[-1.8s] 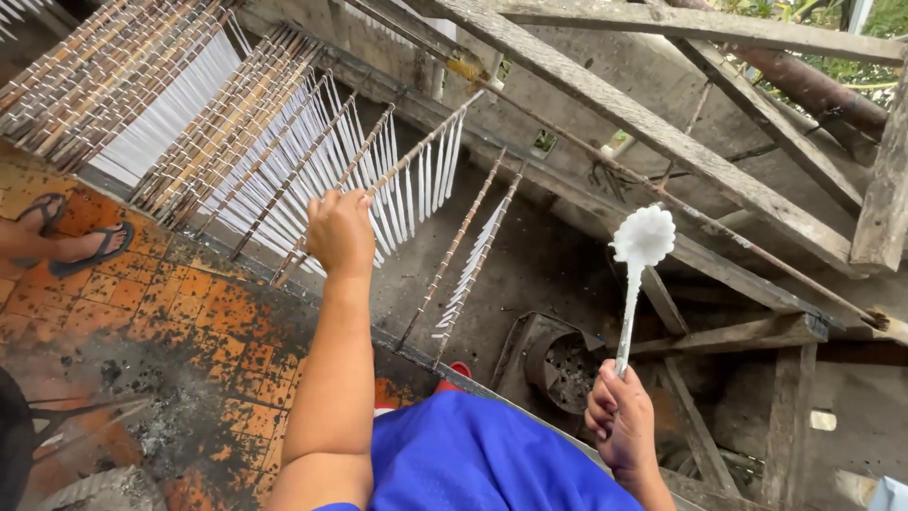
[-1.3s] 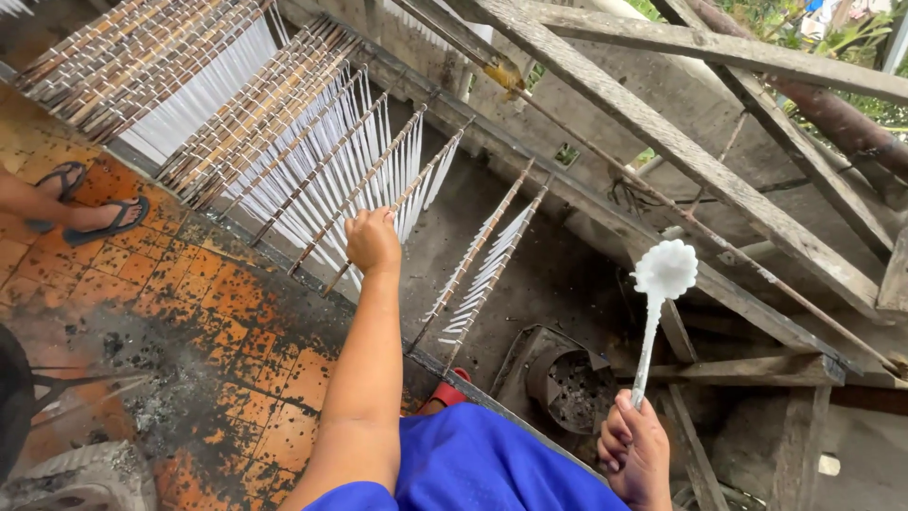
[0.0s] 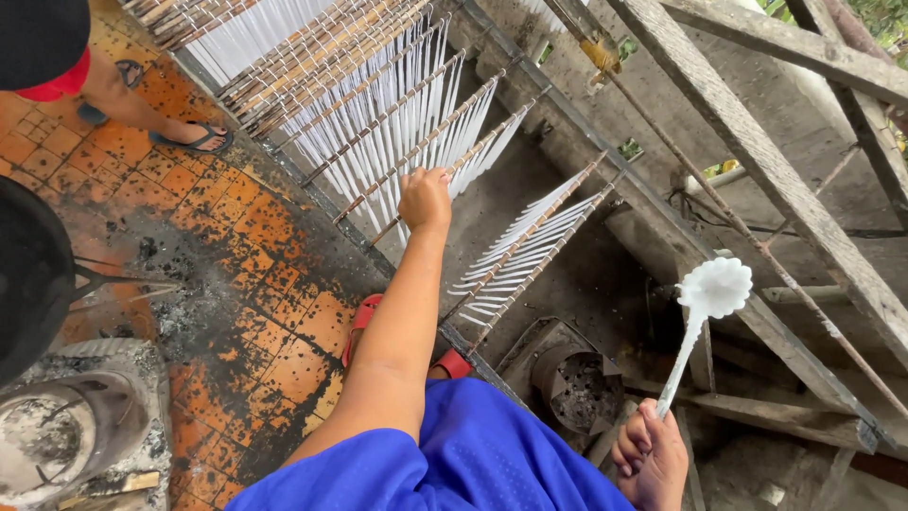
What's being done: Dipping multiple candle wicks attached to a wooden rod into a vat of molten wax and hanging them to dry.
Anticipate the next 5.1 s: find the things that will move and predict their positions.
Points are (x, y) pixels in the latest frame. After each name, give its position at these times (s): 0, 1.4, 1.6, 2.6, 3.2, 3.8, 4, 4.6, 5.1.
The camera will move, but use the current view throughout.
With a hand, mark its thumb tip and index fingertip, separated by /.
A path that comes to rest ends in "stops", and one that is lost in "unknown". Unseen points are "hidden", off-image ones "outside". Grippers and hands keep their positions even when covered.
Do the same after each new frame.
wax-coated ladle: (699, 319) (691, 322) (691, 320) (718, 337) (745, 362) outside outside outside hidden
wooden rod with white candle wicks: (522, 238) (522, 238) (522, 238) (522, 238) (529, 226) (534, 147) (375, 233) outside outside
left hand: (445, 177)/(444, 170) (441, 174)/(440, 172) (443, 175)/(438, 173) (461, 225)/(463, 232) (493, 255)/(490, 253) (455, 161)/(440, 144) (93, 283)/(118, 261) unknown
right hand: (648, 404)/(644, 416) (642, 405)/(637, 415) (640, 405)/(637, 415) (656, 413)/(651, 421) (671, 441)/(672, 421) (806, 381)/(780, 367) (857, 335)/(791, 338) outside outside

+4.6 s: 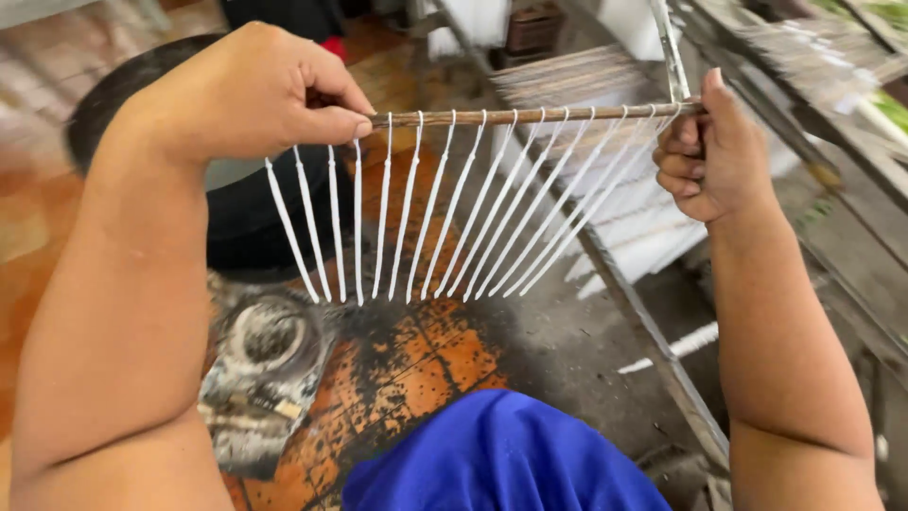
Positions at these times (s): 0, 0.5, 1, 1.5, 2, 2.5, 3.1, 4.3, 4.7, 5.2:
wax-coated ladle: (670, 50) outside outside outside outside (520, 94) outside outside outside outside
wooden rod with white candle wicks: (426, 163) (304, 127) (284, 84) (281, 78) (365, 104) (409, 143) (398, 122) (290, 103) (195, 43) (161, 26)
left hand: (352, 126)/(360, 132) (304, 51)/(301, 39) (384, 16)/(382, 21) (258, 53)/(261, 58) (357, 75)/(363, 93) (403, 120)/(398, 131) (395, 101)/(383, 111) (218, 73)/(193, 45) (77, 70)/(70, 53) (29, 61)/(20, 46)
right hand: (717, 70)/(696, 137) (506, 31)/(515, 76) outside/(443, 23) outside/(436, 27) (498, 76)/(486, 110) (523, 154)/(500, 174) outside/(460, 9) outside outside outside

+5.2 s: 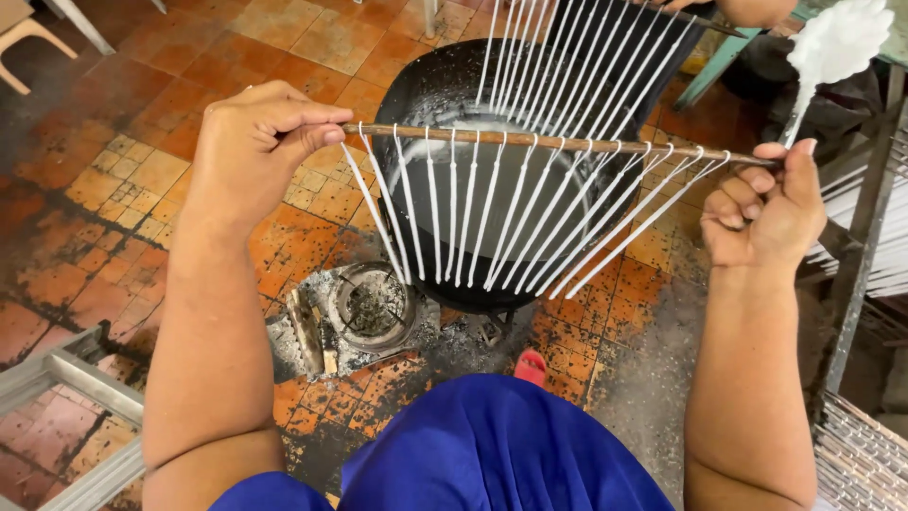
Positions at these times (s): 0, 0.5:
wax-coated ladle: (809, 85) (802, 35)
wooden rod with white candle wicks: (504, 173) (514, 146)
left hand: (342, 132)/(348, 114) (374, 121)/(377, 97)
right hand: (808, 143)/(767, 156) (807, 97)/(768, 111)

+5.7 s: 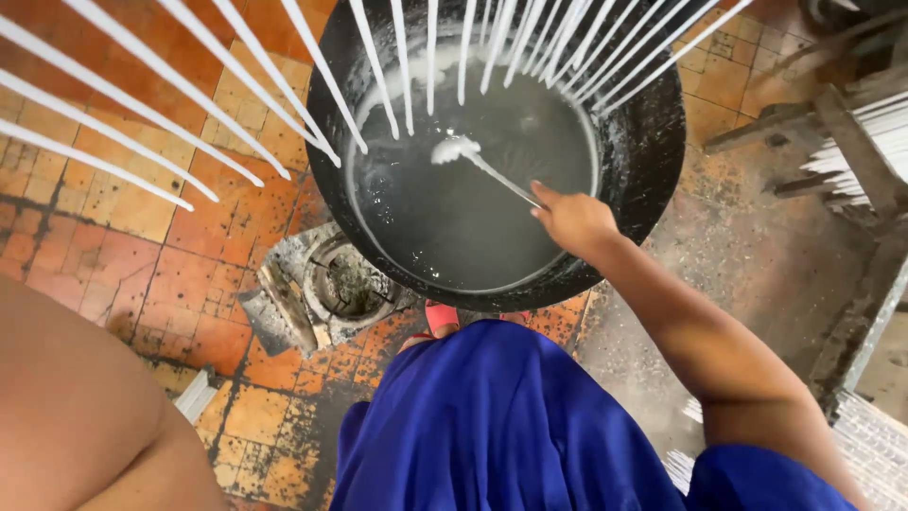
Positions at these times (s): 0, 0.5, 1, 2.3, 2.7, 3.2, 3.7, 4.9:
wax-coated ladle: (485, 168) (579, 227) (747, 302) (676, 405) (667, 379) (651, 361) (646, 362) (656, 351)
wooden rod with white candle wicks: hidden hidden (516, 93) (496, 173) (485, 156) (478, 142) (478, 141) (493, 134)
right hand: (540, 209)/(535, 189) (624, 316)/(618, 298) (731, 417)/(712, 386) (642, 432)/(651, 446) (632, 408)/(635, 413) (621, 389)/(625, 395) (619, 386)/(624, 393) (622, 379)/(624, 388)

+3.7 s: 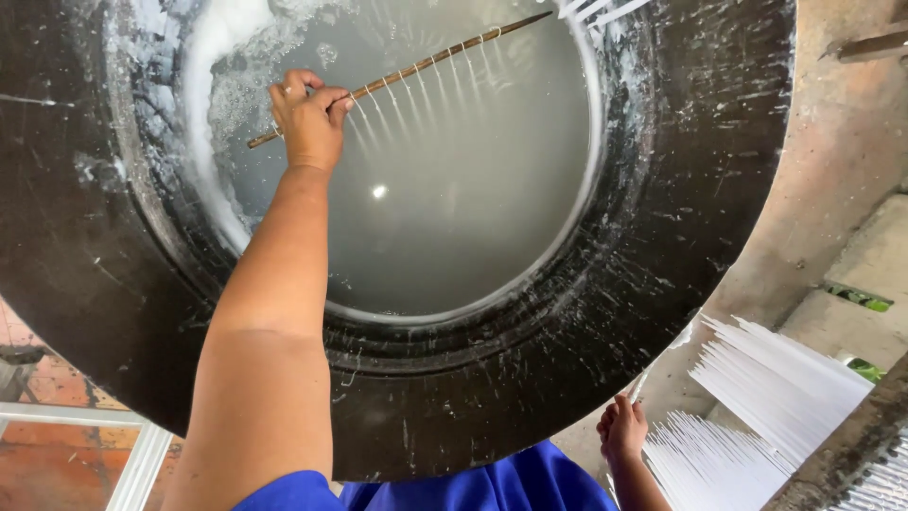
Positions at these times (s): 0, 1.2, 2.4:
wax-coated ladle: (653, 366) (667, 359) (895, 437)
wooden rod with white candle wicks: (402, 85) (402, 121) hidden
left hand: (348, 95)/(348, 96) (340, 124)/(338, 121) unknown
right hand: (618, 396)/(624, 408) (622, 395)/(624, 404) (745, 486)/(745, 496)

